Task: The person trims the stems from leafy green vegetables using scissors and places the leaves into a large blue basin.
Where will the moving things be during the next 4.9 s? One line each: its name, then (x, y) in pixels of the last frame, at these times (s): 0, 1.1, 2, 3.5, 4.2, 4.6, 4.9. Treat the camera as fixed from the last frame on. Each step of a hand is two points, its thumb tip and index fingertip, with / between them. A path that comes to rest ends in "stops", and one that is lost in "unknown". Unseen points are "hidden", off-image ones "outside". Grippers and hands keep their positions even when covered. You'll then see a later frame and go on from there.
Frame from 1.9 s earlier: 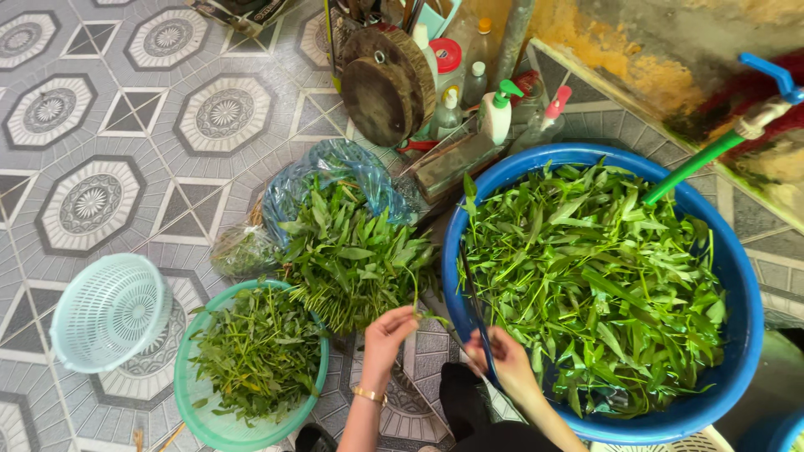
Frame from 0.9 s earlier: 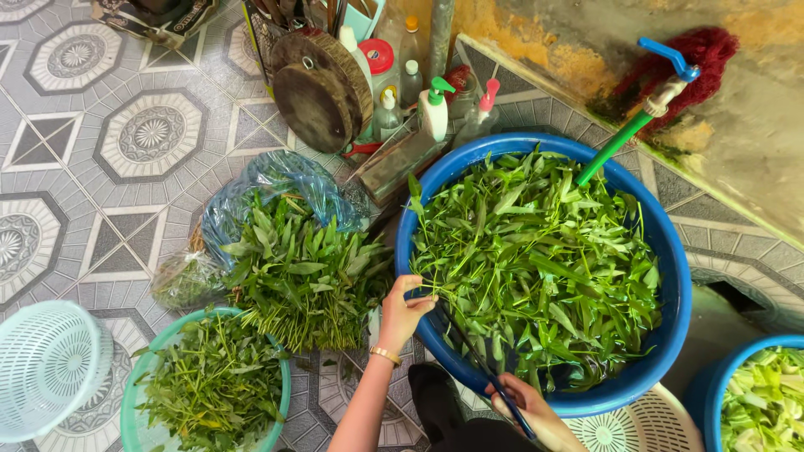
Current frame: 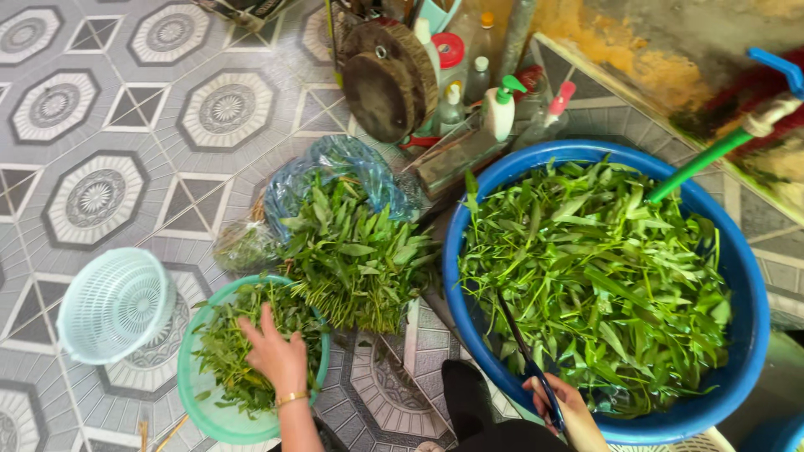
large scissors with dark blue handles: (530, 362) (512, 355) (538, 374) (580, 367) (566, 356) (574, 352) (566, 336)
long branching leafy sprig: hidden (390, 251) (453, 294) hidden hidden hidden hidden
left hand: (292, 330)/(264, 308) (337, 309)/(337, 297) (421, 312)/(428, 302) (406, 291)/(397, 276) (539, 287)/(538, 284) (532, 273)/(531, 270) (531, 276)/(530, 272)
right hand: (538, 382)/(526, 389) (520, 379)/(511, 376) (543, 410)/(535, 398) (569, 403)/(601, 387) (567, 392)/(596, 361) (570, 390)/(605, 364) (562, 371)/(594, 350)

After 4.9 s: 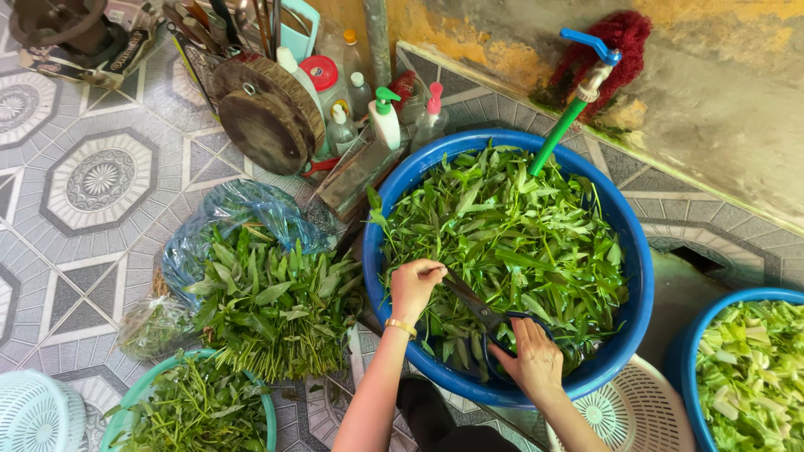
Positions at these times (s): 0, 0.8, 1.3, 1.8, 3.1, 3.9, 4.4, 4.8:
large scissors with dark blue handles: (487, 316) (462, 326) (460, 337) (450, 337) (374, 334) (331, 307) (348, 294) (309, 307)
small bunch of leafy stems: hidden hidden hidden (284, 308) (265, 319) (265, 349) (202, 359) (229, 346)
left hand: (443, 270)/(442, 267) (256, 377)/(253, 371) (285, 360)/(275, 359) (273, 352)/(278, 344) (262, 372)/(275, 367) (274, 389)/(280, 382) (221, 399)/(220, 390) (248, 371)/(250, 364)
right hand: (492, 351)/(513, 322) (470, 355)/(476, 343) (468, 363)/(470, 351) (461, 367)/(462, 354) (376, 362)/(379, 354) (337, 335)/(340, 325) (356, 324)/(359, 312) (322, 338)/(326, 324)

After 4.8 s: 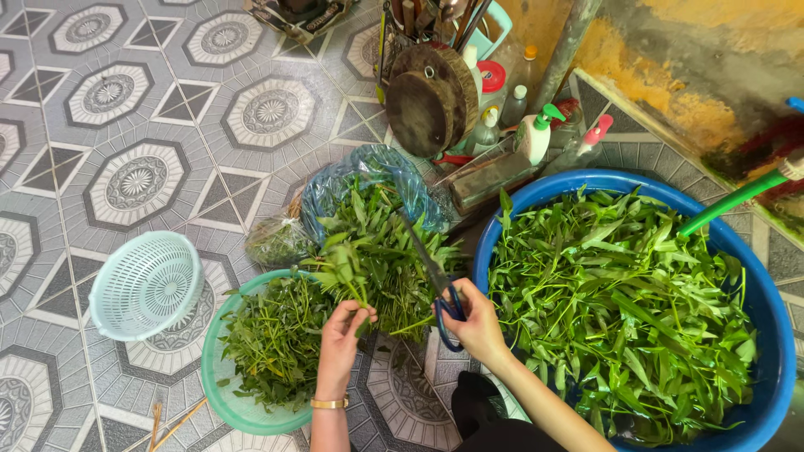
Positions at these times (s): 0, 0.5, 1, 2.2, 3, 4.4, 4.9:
large scissors with dark blue handles: (438, 279) (451, 252) (471, 251) (474, 266) (423, 306) (597, 383) (551, 369)
small bunch of leafy stems: (358, 284) (400, 301) (374, 274) (412, 272) (410, 270) hidden hidden
left hand: (365, 312)/(368, 307) (398, 339)/(400, 337) (363, 312)/(371, 310) (408, 314)/(406, 299) (409, 310)/(406, 295) (442, 300)/(439, 292) (338, 331)/(325, 317)
right hand: (439, 311)/(448, 300) (423, 284)/(432, 275) (426, 293)/(441, 276) (434, 294)/(452, 282) (420, 317)/(434, 314) (591, 394)/(595, 403) (553, 385)/(545, 391)

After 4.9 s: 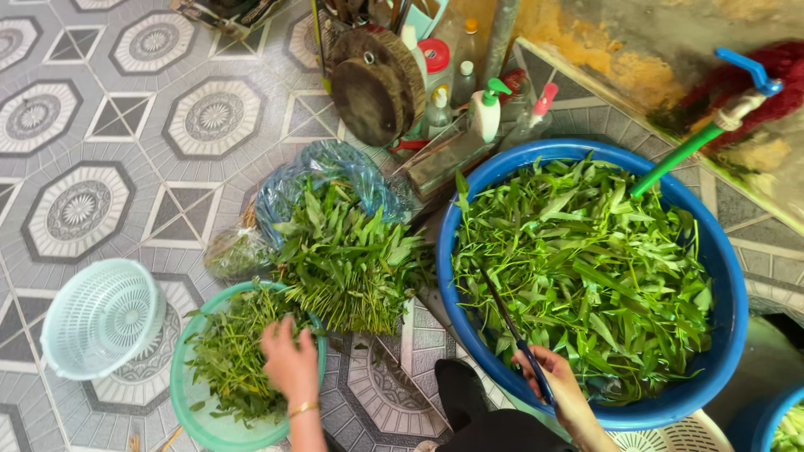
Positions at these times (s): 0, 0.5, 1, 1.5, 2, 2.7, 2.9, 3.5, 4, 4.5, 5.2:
large scissors with dark blue handles: (519, 340) (504, 353) (484, 349) (481, 349) (520, 359) (521, 375) (515, 369) (548, 364) (529, 365) (541, 356) (514, 361)
long leafy green sprig: hidden hidden (346, 245) (411, 253) (474, 242) (497, 233) (499, 232) (499, 240) (511, 261) hidden hidden
left hand: (305, 333)/(290, 322) (339, 323)/(335, 319) (331, 317)/(328, 307) (397, 304)/(391, 297) (456, 296)/(451, 289) (468, 297)/(461, 292) (469, 298)/(462, 293) (457, 295)/(453, 291) (464, 302)/(458, 297) (276, 317)/(256, 311) (343, 322)/(335, 316)
right hand: (521, 356)/(516, 363) (512, 371)/(504, 373) (491, 373)/(485, 373) (487, 392)/(494, 354) (516, 396)/(522, 367) (521, 399)/(514, 388) (514, 393)/(513, 390) (551, 387)/(535, 381) (526, 381)/(520, 384) (545, 376)/(534, 381) (516, 379)/(508, 383)

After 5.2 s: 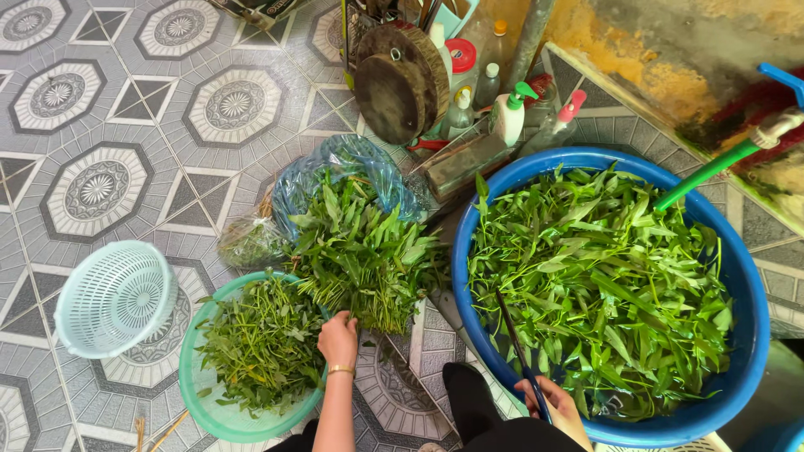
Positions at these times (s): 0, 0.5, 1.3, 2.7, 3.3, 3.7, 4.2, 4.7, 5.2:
large scissors with dark blue handles: (524, 367) (506, 365) (497, 363) (408, 349) (497, 343) (512, 354) (548, 368) (539, 352) (554, 334)
small bunch of leafy stems: hidden (358, 275) (370, 287) (342, 274) (401, 245) (493, 267) (526, 284) hidden hidden
left hand: (353, 318)/(345, 312) (348, 312)/(350, 305) (354, 326)/(348, 321) (338, 310)/(343, 309) (395, 297)/(402, 292) (463, 311)/(465, 319) (482, 312)/(486, 311) (294, 335)/(245, 321) (386, 316)/(379, 315)
right hand: (525, 386)/(517, 388) (506, 386)/(500, 387) (501, 388)/(498, 388) (414, 357)/(428, 361) (497, 393)/(503, 345) (513, 410)/(535, 349) (546, 396)/(549, 379) (538, 373)/(534, 367) (559, 328)/(548, 343)

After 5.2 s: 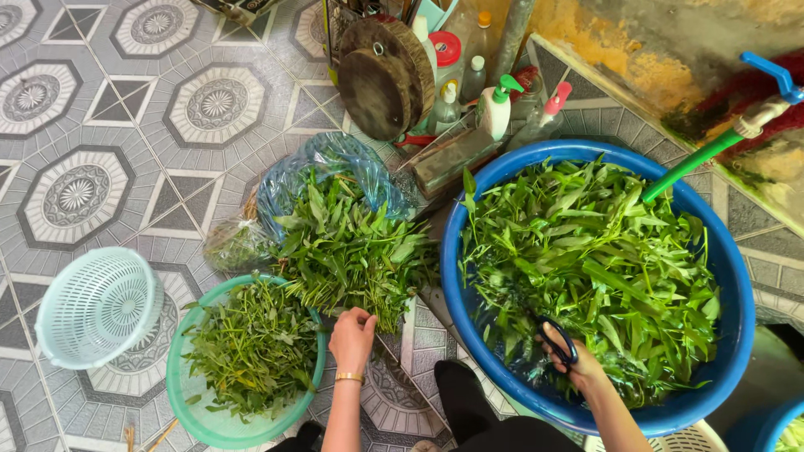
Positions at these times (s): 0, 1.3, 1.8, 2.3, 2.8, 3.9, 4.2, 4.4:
large scissors with dark blue handles: (543, 329) (525, 353) (530, 350) (510, 354) (518, 364) (553, 366) stops
small leafy green sprig: hidden hidden hidden (422, 284) (488, 297) hidden hidden hidden
left hand: (374, 318)/(367, 318) (431, 324)/(431, 307) (434, 300)/(432, 302) (416, 315)/(419, 310) (467, 308)/(459, 305) (296, 333)/(267, 318) (482, 300)/(473, 300) (496, 288)/(469, 286)
right hand: (547, 323)/(537, 339) (543, 369)/(525, 382) (547, 368)/(528, 381) (520, 383)/(513, 376) (521, 413)/(526, 375) (562, 394)/(554, 387) (571, 391)/(552, 391) (574, 389)/(551, 393)

